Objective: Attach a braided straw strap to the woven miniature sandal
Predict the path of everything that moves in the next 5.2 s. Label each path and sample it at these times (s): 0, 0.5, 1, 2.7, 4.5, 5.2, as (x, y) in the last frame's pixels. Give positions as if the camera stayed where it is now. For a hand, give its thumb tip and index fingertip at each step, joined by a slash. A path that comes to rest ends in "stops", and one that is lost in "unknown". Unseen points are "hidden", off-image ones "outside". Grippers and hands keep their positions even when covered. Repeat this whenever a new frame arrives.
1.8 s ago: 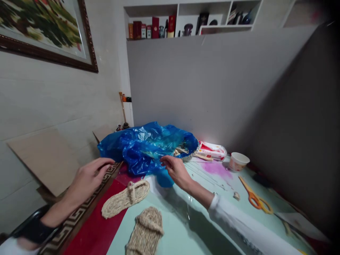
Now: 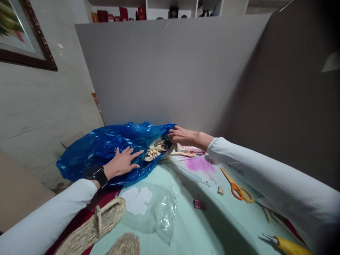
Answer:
blue plastic bag of husks: (117, 150) (119, 150) (114, 143) (132, 149) (133, 155) (134, 153)
left hand: (140, 163)/(143, 151) (137, 157)/(138, 149) (134, 148)/(133, 143) (153, 148)/(153, 143) (127, 134)/(129, 137) (119, 128)/(121, 127)
right hand: (173, 143)/(174, 144) (171, 140)/(174, 142) (178, 109)/(176, 111) (172, 143)/(162, 143) unknown

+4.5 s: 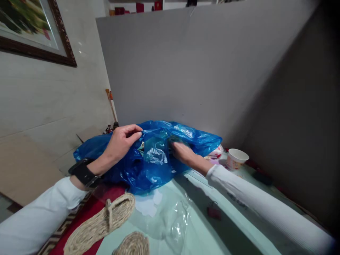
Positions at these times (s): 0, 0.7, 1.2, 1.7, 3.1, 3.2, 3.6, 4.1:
blue plastic bag of husks: (147, 154) (145, 151) (144, 150) (144, 150) (153, 150) (153, 150) (142, 151) (141, 151)
left hand: (141, 132)/(143, 134) (132, 124)/(134, 124) (134, 123)/(136, 122) (130, 118)/(132, 120) (134, 133)/(136, 135) (135, 131)/(136, 134) (135, 121)/(135, 119) (136, 123)/(136, 121)

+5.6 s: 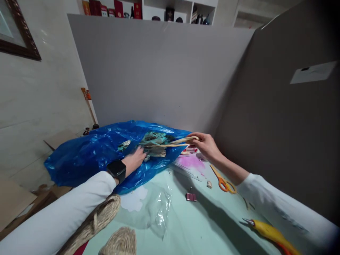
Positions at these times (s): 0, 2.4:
blue plastic bag of husks: (118, 153) (126, 151)
left hand: (146, 162)/(149, 155) (143, 166)/(143, 160)
right hand: (188, 140)/(185, 138) (152, 137)/(152, 133)

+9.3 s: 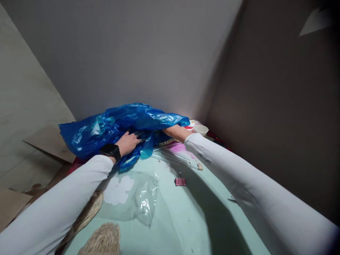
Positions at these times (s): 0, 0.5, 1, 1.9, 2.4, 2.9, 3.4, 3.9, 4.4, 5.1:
blue plastic bag of husks: (122, 129) (122, 130) (124, 127) (118, 131) (122, 151) stops
left hand: (137, 143)/(144, 142) (141, 148)/(143, 142) (150, 139)/(151, 138) (144, 138)/(144, 130) (124, 162)/(133, 142) unknown

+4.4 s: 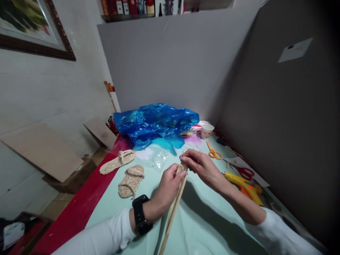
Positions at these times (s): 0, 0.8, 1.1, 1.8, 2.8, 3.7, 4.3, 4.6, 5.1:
woven straw thong sandal: (118, 161) (118, 161) (118, 161) (118, 161) (114, 163) (83, 181) (88, 190) (83, 195) (79, 197)
woven straw sandal with two cross straps: (131, 181) (131, 181) (131, 181) (131, 181) (134, 184) (120, 160) (112, 158) (110, 158) (96, 161)
long pale straw husk strip: (175, 205) (202, 176) (203, 171) (149, 196) (106, 181) (106, 181) (106, 181) (106, 181) (118, 188)
left hand: (188, 170)/(182, 177) (192, 187)/(186, 198) (207, 251)/(201, 247) (102, 161)/(102, 160) (108, 165)/(106, 170) (73, 189)/(75, 191) (79, 195)/(79, 200) (73, 201)/(74, 207) (39, 207)/(43, 207)
right hand: (182, 158)/(184, 165) (212, 134)/(210, 139) (223, 128)/(221, 132) (155, 166)/(159, 169) (139, 173)/(138, 171) (122, 153)/(126, 151) (117, 154)/(120, 152) (117, 153)/(120, 151) (127, 132)/(132, 131)

